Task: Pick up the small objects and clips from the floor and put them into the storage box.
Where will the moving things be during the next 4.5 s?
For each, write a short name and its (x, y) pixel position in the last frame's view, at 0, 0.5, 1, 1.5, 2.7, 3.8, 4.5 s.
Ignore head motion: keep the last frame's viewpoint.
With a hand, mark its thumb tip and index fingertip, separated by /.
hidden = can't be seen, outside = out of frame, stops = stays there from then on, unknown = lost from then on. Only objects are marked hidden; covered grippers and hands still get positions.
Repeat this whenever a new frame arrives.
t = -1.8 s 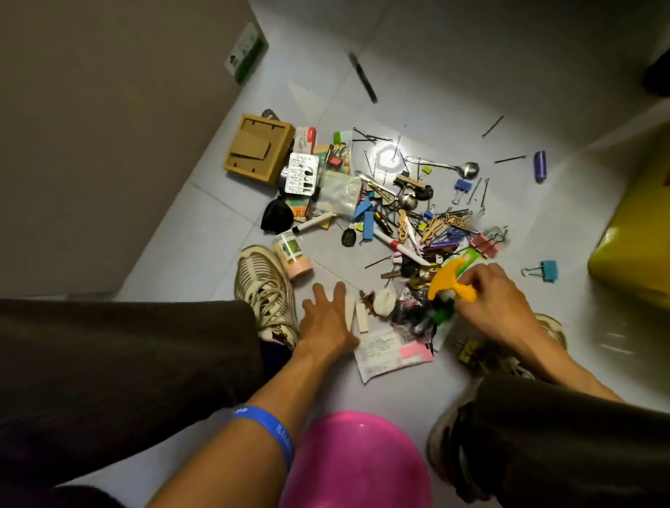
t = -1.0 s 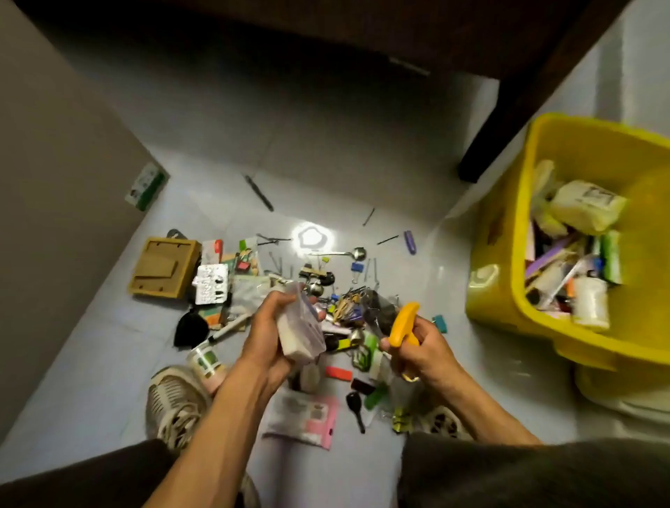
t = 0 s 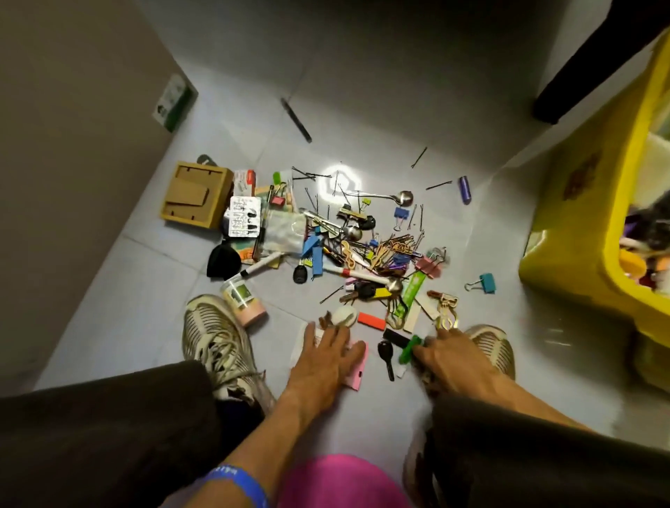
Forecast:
pink and white packet: (351, 367) (268, 281) (262, 273) (191, 215) outside (655, 221) (655, 221)
toothpick jar with peach lid: (244, 302) (227, 267) (211, 233) (198, 205) outside hidden hidden
clear plastic pouch: (284, 231) (284, 231) (284, 231) (268, 222) outside hidden hidden
left hand: (329, 370)/(360, 331) (292, 298)/(249, 272) (283, 282)/(240, 254) (208, 202)/(208, 203) outside (472, 262)/(479, 242) (371, 305)/(364, 247)
right hand: (420, 369)/(413, 351) (389, 333)/(402, 338) (325, 260)/(303, 222) (286, 237)/(283, 222) outside (566, 235)/(562, 208) (375, 298)/(373, 244)

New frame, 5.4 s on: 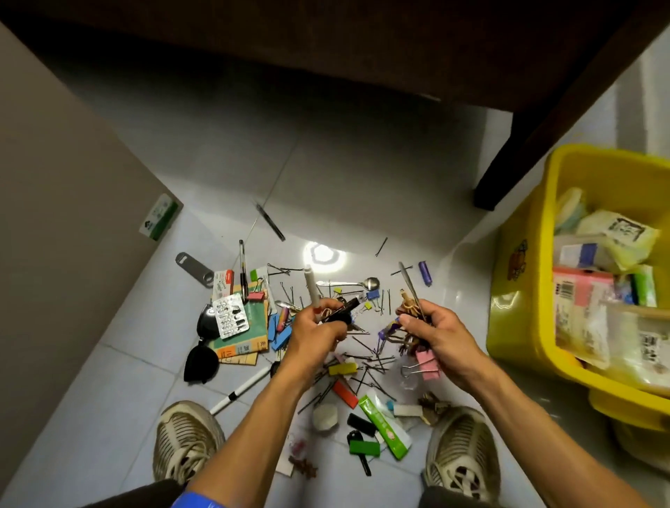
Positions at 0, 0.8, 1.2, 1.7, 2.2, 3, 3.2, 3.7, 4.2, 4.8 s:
wooden picture frame: (641, 346) (641, 346) outside outside hidden hidden hidden hidden hidden hidden
black sunglasses: (203, 349) (203, 349) (203, 349) (203, 349) (203, 349) (297, 324) (301, 321) (301, 305) (358, 287) outside
green booklet: (245, 328) (245, 328) (245, 328) (245, 328) (251, 317) (261, 299) (261, 294) (279, 273) (330, 232) outside
silver blister pack: (230, 315) (230, 315) (230, 315) (230, 315) (224, 302) (311, 287) (312, 285) hidden hidden outside
left hand: (345, 333)/(351, 309) (647, 335)/(650, 273) (614, 344)/(615, 293) (568, 349)/(585, 299) (276, 305)/(241, 280) (272, 313)/(231, 307) (279, 301)/(239, 301) (293, 289)/(278, 281) (355, 261)/(331, 243) outside/(649, 213)
right hand: (403, 318)/(398, 313) outside outside (608, 343)/(610, 310) (355, 310)/(368, 272) (341, 295)/(361, 271) (305, 294)/(330, 265) (293, 291)/(294, 276) (359, 263)/(362, 240) outside

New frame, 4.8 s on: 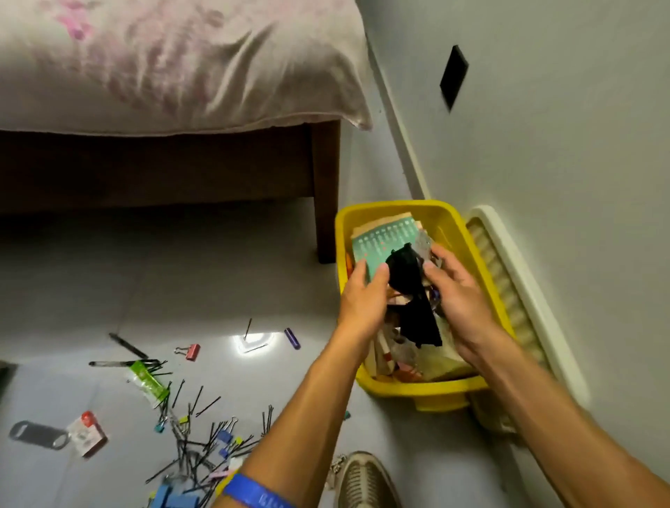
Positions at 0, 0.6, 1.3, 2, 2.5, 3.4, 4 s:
black sunglasses: (414, 295) (414, 326) hidden hidden hidden hidden hidden
green booklet: (383, 241) (417, 258) stops
silver blister pack: (422, 244) (377, 284) stops
yellow flat hair clip: (233, 476) (233, 476) (233, 476) (226, 471) (219, 485) (270, 440) (232, 488)
blue flat hair clip: (187, 494) (187, 494) (187, 494) (190, 483) (180, 481) hidden hidden
left hand: (384, 267)/(374, 258) (242, 426)/(246, 412) outside (174, 484)/(169, 473) (180, 479)/(171, 475) outside (165, 502)/(152, 507)
right hand: (422, 268)/(424, 242) (301, 431)/(294, 416) outside (233, 496)/(219, 485) (224, 481)/(228, 468) (258, 458)/(259, 467) (213, 504)/(224, 486)

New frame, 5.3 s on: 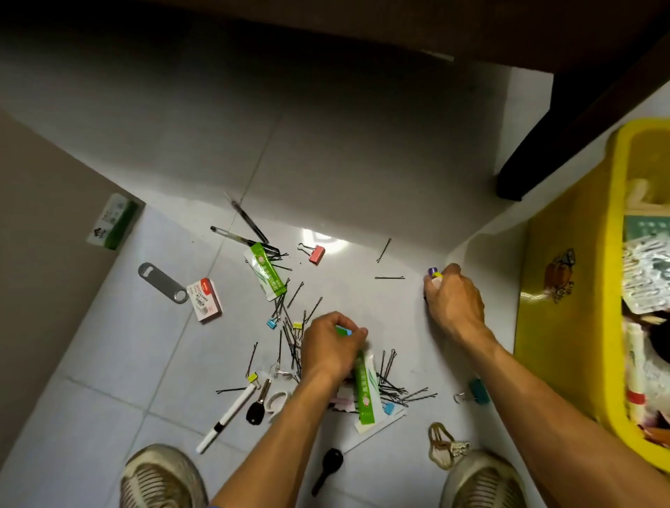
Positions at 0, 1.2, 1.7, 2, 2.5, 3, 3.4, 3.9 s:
red and white staple box: (204, 300) (203, 300) (194, 366) (176, 368) (253, 349) outside hidden hidden
purple cylinder: (432, 272) hidden hidden hidden (329, 385) outside hidden hidden
red flat hair clip: hidden (379, 415) hidden hidden hidden outside outside outside
yellow flat hair clip: (437, 277) (343, 382) (339, 370) (335, 360) (329, 342) hidden hidden hidden
green flat hair clip: hidden hidden hidden hidden (247, 379) (600, 298) outside outside
black flat hair clip: hidden (341, 387) (268, 439) (273, 443) (325, 325) outside hidden hidden
blue flat hair clip: hidden hidden (167, 423) (159, 421) (242, 390) hidden hidden hidden
blue flat hair clip: (343, 331) hidden hidden (188, 406) (258, 366) (588, 278) (654, 371) (654, 371)
cream flat hair clip: (277, 452) (277, 452) (284, 427) (290, 405) (302, 361) outside hidden hidden
left hand: (363, 327)/(356, 334) (207, 302)/(192, 296) (177, 381)/(185, 376) (155, 391)/(189, 367) (241, 326)/(266, 327) outside outside (352, 405)/(359, 392)
right hand: (431, 275)/(443, 280) (324, 407)/(321, 397) (264, 459)/(273, 441) (264, 455)/(268, 437) (308, 357)/(323, 358) outside outside (449, 443)/(447, 420)

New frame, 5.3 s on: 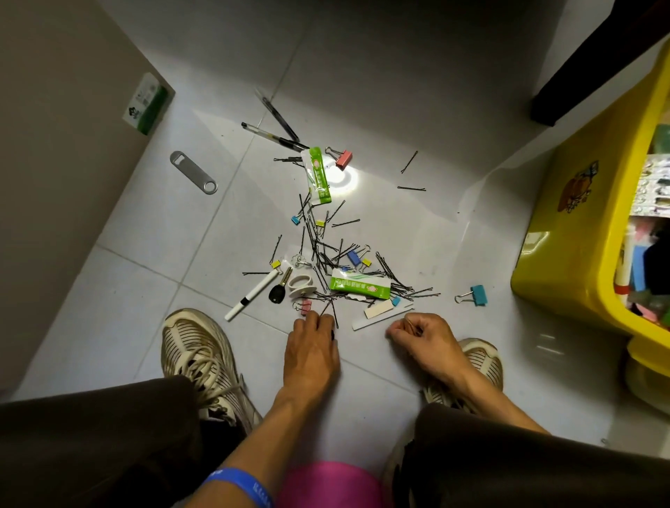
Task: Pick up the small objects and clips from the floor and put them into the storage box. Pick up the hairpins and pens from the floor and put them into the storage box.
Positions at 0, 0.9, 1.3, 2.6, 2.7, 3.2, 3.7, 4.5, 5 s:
green and white sachet: (360, 285) (360, 285) (360, 285) (351, 314) (346, 315) (373, 291) (535, 240) hidden hidden
white round plastic piece: (301, 285) (301, 285) (301, 285) (276, 279) (266, 292) hidden hidden outside outside
gold claw hair clip: hidden hidden (366, 301) (369, 319) (364, 318) hidden hidden hidden hidden
left hand: (336, 335)/(332, 320) (295, 338)/(282, 353) (317, 360)/(311, 362) (268, 272)/(285, 272) (263, 280)/(283, 282) (312, 311)/(299, 320) (397, 248)/(390, 248) (641, 248)/outside (468, 249)/(474, 227)
right hand: (395, 333)/(406, 345) (380, 314)/(384, 311) (373, 313)/(381, 296) (365, 324)/(353, 298) (357, 322)/(355, 303) (368, 291)/(366, 284) (524, 235)/(509, 216) (669, 210)/outside (545, 286)/(532, 265)

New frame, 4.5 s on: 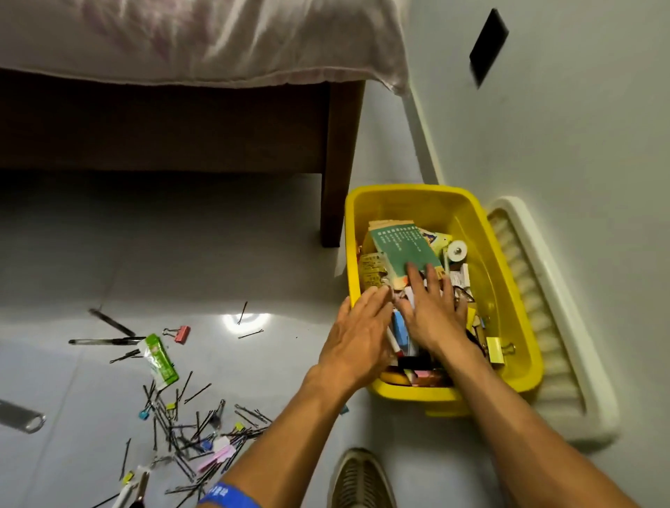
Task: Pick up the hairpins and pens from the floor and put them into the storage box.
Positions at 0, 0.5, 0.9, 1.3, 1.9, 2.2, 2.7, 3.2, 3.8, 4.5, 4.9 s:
large teal binder clip: (337, 405) (337, 405) (320, 415) hidden hidden hidden hidden hidden (196, 413) hidden hidden
white pen with black band: outside outside outside outside (117, 503) (126, 503) (122, 484) (105, 485) (137, 408) (100, 452) outside
left hand: (388, 330)/(392, 291) (283, 382)/(285, 359) (227, 464)/(231, 453) (161, 500)/(153, 480) outside outside (129, 475)/(121, 486) (117, 481)/(119, 484) (146, 406)/(135, 412) (105, 440)/(112, 428) (18, 408)/outside
right hand: (398, 295)/(413, 263) (330, 395)/(318, 382) (318, 424)/(313, 409) (290, 433)/(280, 438) (215, 460)/(215, 455) (199, 454)/(197, 456) (151, 477)/(161, 461) (161, 433)/(164, 447) (163, 391)/(153, 402) (162, 408)/(171, 407) (171, 402)/(177, 401)

